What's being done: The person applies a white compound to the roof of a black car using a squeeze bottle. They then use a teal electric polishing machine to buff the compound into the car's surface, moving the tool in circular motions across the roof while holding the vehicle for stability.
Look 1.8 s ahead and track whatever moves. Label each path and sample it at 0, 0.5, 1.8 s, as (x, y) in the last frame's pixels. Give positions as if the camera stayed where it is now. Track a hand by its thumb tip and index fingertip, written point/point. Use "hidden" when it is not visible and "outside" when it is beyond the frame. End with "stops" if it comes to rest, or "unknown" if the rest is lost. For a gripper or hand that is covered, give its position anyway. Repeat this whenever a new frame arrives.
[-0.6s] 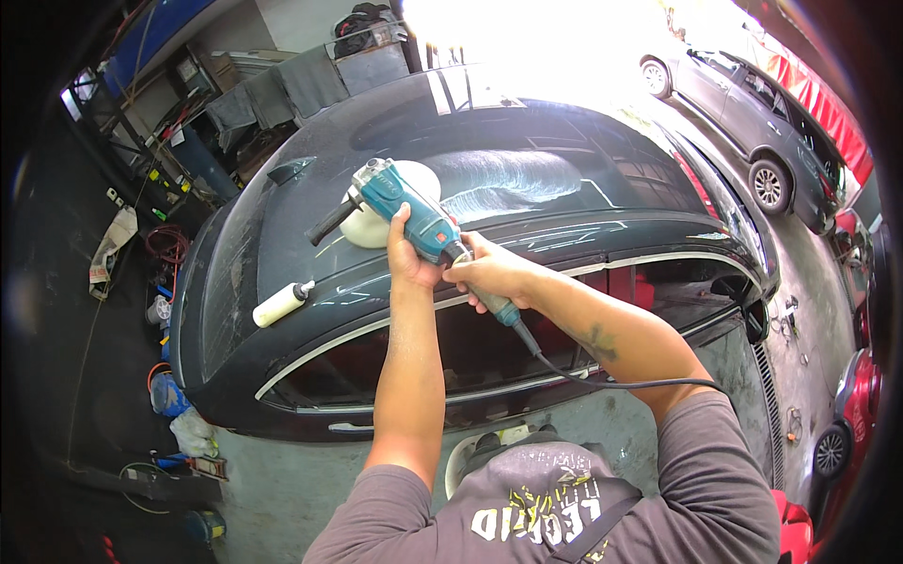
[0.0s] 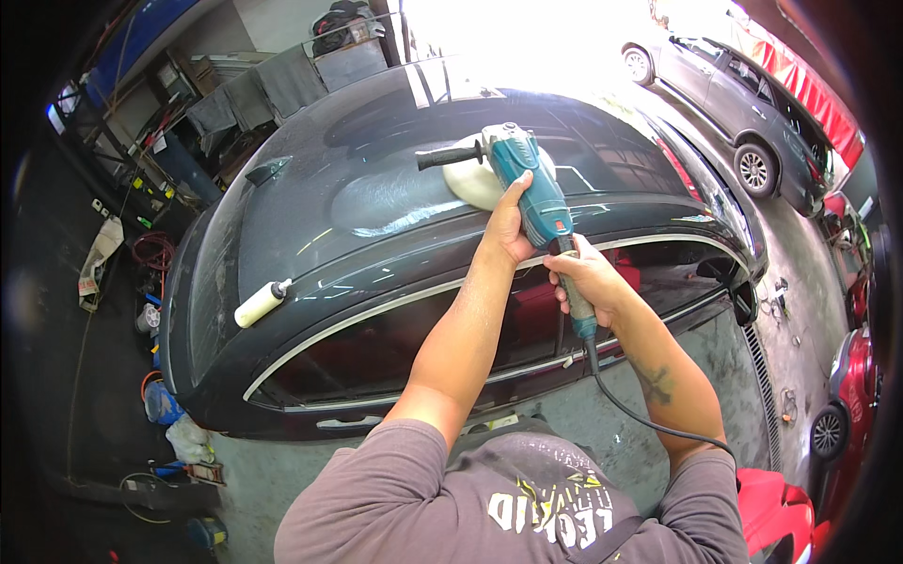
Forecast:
teal electric polisher: (525, 188) (431, 208) (486, 209)
left hand: (524, 173)/(547, 181) (423, 193)/(457, 196) (483, 218)/(505, 222)
right hand: (543, 261)/(553, 248) (459, 295)/(470, 252) (493, 285)/(498, 274)

